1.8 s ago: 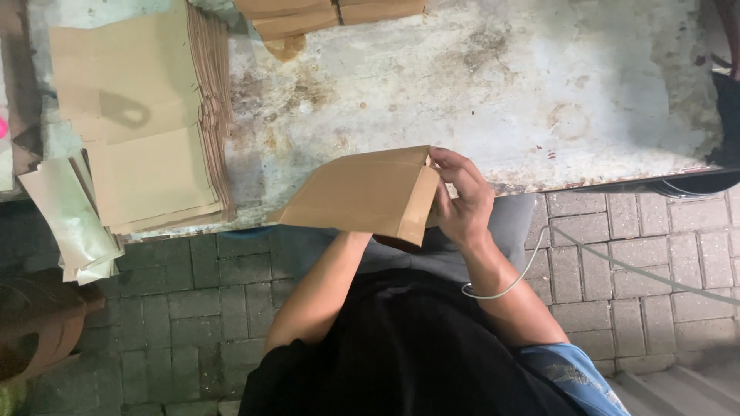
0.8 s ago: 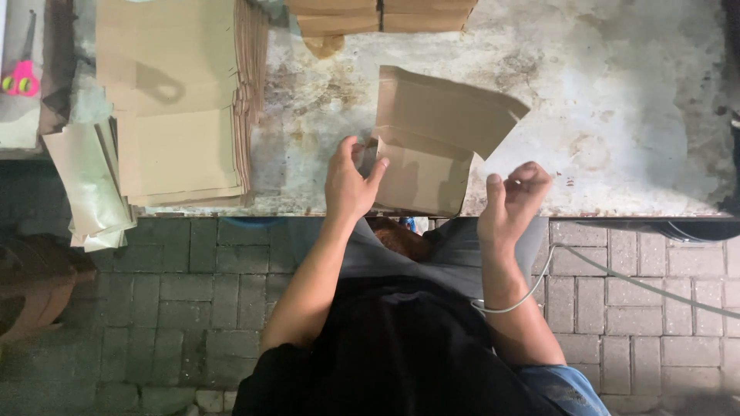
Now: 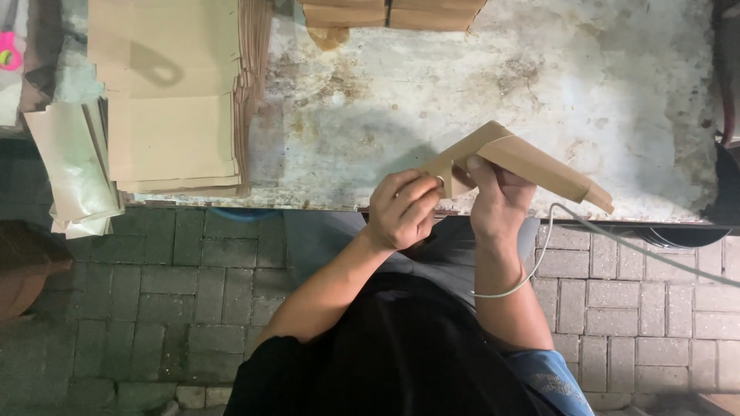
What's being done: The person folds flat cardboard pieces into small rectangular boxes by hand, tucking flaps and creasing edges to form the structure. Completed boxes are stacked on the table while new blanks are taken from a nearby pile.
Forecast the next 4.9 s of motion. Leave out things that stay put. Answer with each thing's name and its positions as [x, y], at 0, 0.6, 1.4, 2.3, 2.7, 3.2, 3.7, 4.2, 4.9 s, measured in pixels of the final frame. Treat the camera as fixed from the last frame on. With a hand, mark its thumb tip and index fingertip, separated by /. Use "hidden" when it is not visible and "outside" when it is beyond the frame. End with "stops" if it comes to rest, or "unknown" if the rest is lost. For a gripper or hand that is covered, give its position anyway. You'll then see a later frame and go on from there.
brown cardboard folding box: [491, 156] [487, 190] [492, 196] [486, 201] [473, 204] [432, 143] [426, 168] [394, 145] [396, 142]
left hand: [438, 193]/[444, 193] [434, 160]/[434, 163] [439, 161]/[442, 166] [453, 181]/[449, 142] [444, 174]/[447, 164] [379, 136]/[385, 113] [408, 135]/[397, 133] [477, 172]/[455, 169] [439, 171]/[441, 178]
right hand: [468, 155]/[466, 156] [451, 168]/[443, 176] [455, 185]/[453, 187] [426, 179]/[429, 176] [426, 188]/[431, 184] [521, 131]/[514, 108] [453, 155]/[466, 161] [442, 165]/[453, 160] [449, 174]/[454, 175]

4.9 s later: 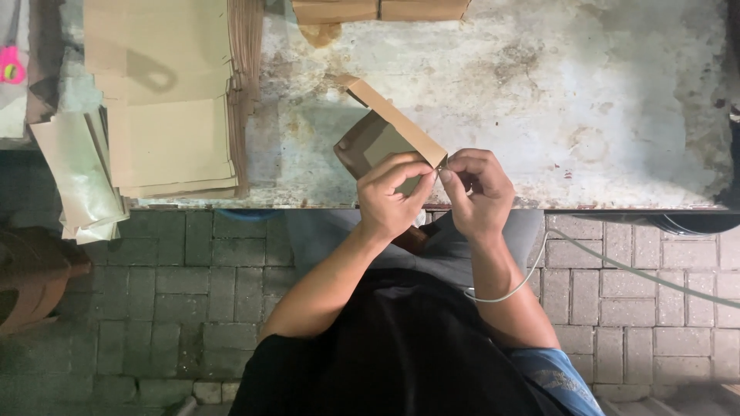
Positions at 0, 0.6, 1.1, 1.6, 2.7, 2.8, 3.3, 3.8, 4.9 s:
brown cardboard folding box: [387, 136] [384, 141] [388, 136] [426, 161] [479, 122] [481, 123] [485, 124] [480, 123] [474, 119]
left hand: [431, 165]/[433, 171] [435, 169]/[441, 172] [437, 173]/[450, 170] [385, 134]/[383, 137] [433, 162]/[439, 158] [435, 167]/[443, 161] [439, 166]/[448, 160] [442, 170]/[449, 166] [434, 173]/[442, 172]
right hand: [443, 167]/[448, 168] [442, 166]/[444, 167] [441, 169]/[470, 137] [496, 140]/[499, 137] [454, 172]/[458, 169] [448, 172]/[452, 168] [456, 173]/[457, 161] [451, 173]/[456, 163] [455, 178]/[461, 172]

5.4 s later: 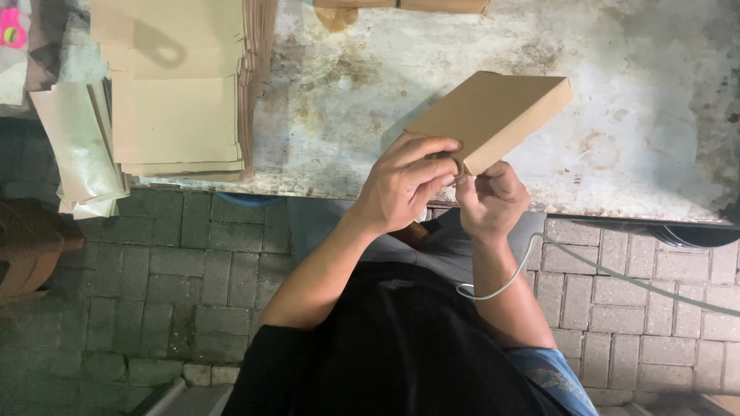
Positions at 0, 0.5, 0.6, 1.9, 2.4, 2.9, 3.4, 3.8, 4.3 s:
brown cardboard folding box: [490, 116] [493, 119] [497, 126] [433, 118] [427, 112] [419, 106] [420, 106] outside outside
left hand: [451, 172]/[460, 170] [448, 170]/[458, 169] [447, 168]/[458, 167] [395, 127]/[384, 93] [403, 152]/[412, 124] [395, 146]/[397, 115] [437, 176]/[435, 138] [490, 14]/[503, 11] outside
right hand: [466, 178]/[474, 175] [462, 177]/[470, 173] [462, 176]/[467, 177] [437, 185]/[500, 125] [407, 165]/[443, 134] [402, 158]/[418, 120] [464, 138]/[446, 122] [463, 165]/[460, 142] [558, 211]/[553, 199]

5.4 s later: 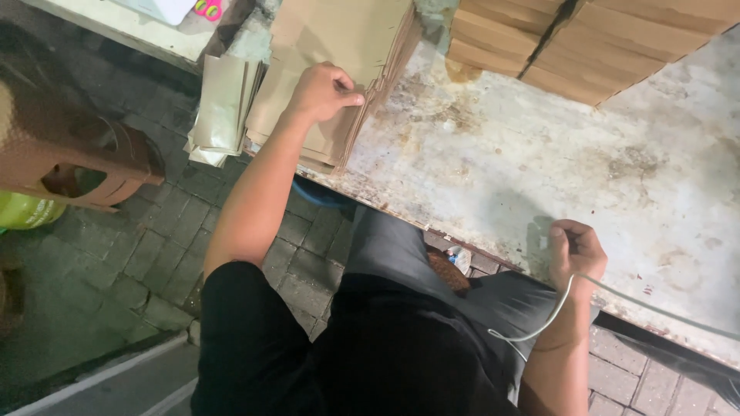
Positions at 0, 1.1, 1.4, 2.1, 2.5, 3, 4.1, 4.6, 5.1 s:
brown cardboard folding box: [330, 64] [499, 221] [544, 199] [535, 174] [533, 174] [526, 170] [488, 176] [520, 169] [534, 175]
left hand: [364, 100]/[354, 93] [456, 174]/[463, 171] [500, 166]/[510, 161] [500, 247]/[488, 254] [504, 249]/[505, 252] [516, 256]/[518, 247] [441, 229]/[426, 209] [470, 237]/[461, 232] [468, 242]/[467, 232]
right hand: [558, 229]/[558, 226] [557, 252]/[565, 214] [577, 257]/[596, 239] [535, 258]/[548, 249] [518, 258]/[535, 254] [516, 259]/[528, 256] [457, 262]/[463, 262] [476, 251]/[483, 260] [474, 254]/[484, 244]

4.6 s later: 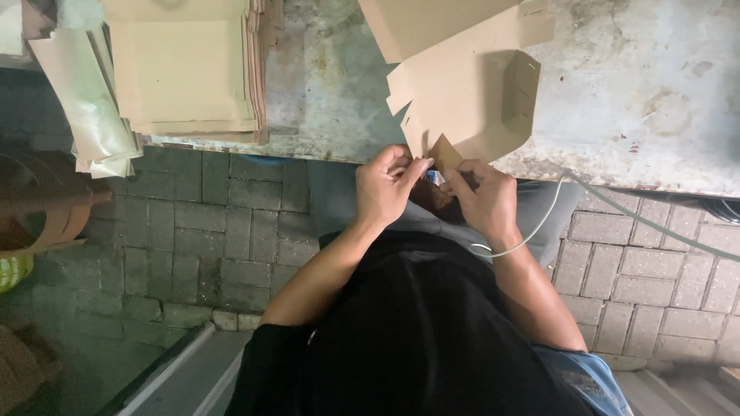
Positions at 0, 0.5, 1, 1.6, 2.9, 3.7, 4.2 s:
brown cardboard folding box: [460, 60] [478, 63] [498, 71] [505, 70] [456, 84] [444, 118] [445, 106]
left hand: [427, 161]/[417, 158] [427, 167]/[422, 157] [434, 169]/[437, 167] [442, 161]/[432, 122] [496, 103]/[492, 104] [492, 130]/[485, 131] [495, 131]/[503, 123]
right hand: [440, 171]/[452, 177] [438, 176]/[447, 160] [437, 176]/[443, 156] [428, 173]/[433, 152] [515, 122]/[509, 129] [498, 121]/[501, 134] [522, 129]/[513, 130]

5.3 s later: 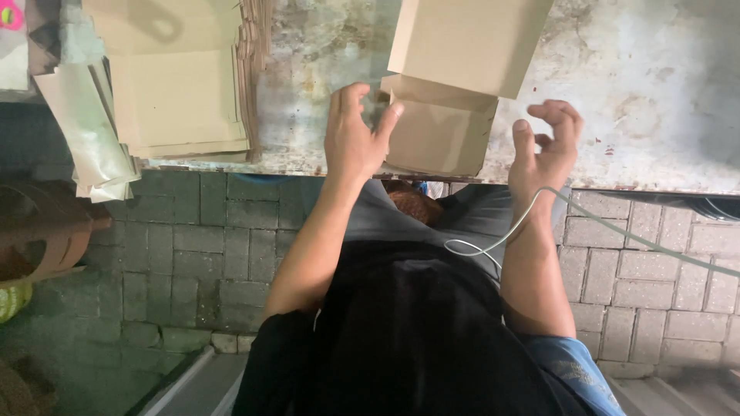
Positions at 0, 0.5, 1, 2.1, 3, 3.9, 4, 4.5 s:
brown cardboard folding box: [451, 90] [455, 91] [455, 91] [518, 111] [534, 151] [547, 162] [543, 170] [530, 151]
left hand: [400, 105]/[374, 93] [400, 124]/[378, 91] [404, 122]/[379, 89] [443, 149]/[449, 146] [464, 129]/[461, 136] [468, 149]/[472, 145] [469, 149]/[467, 128] [463, 156]/[478, 130]

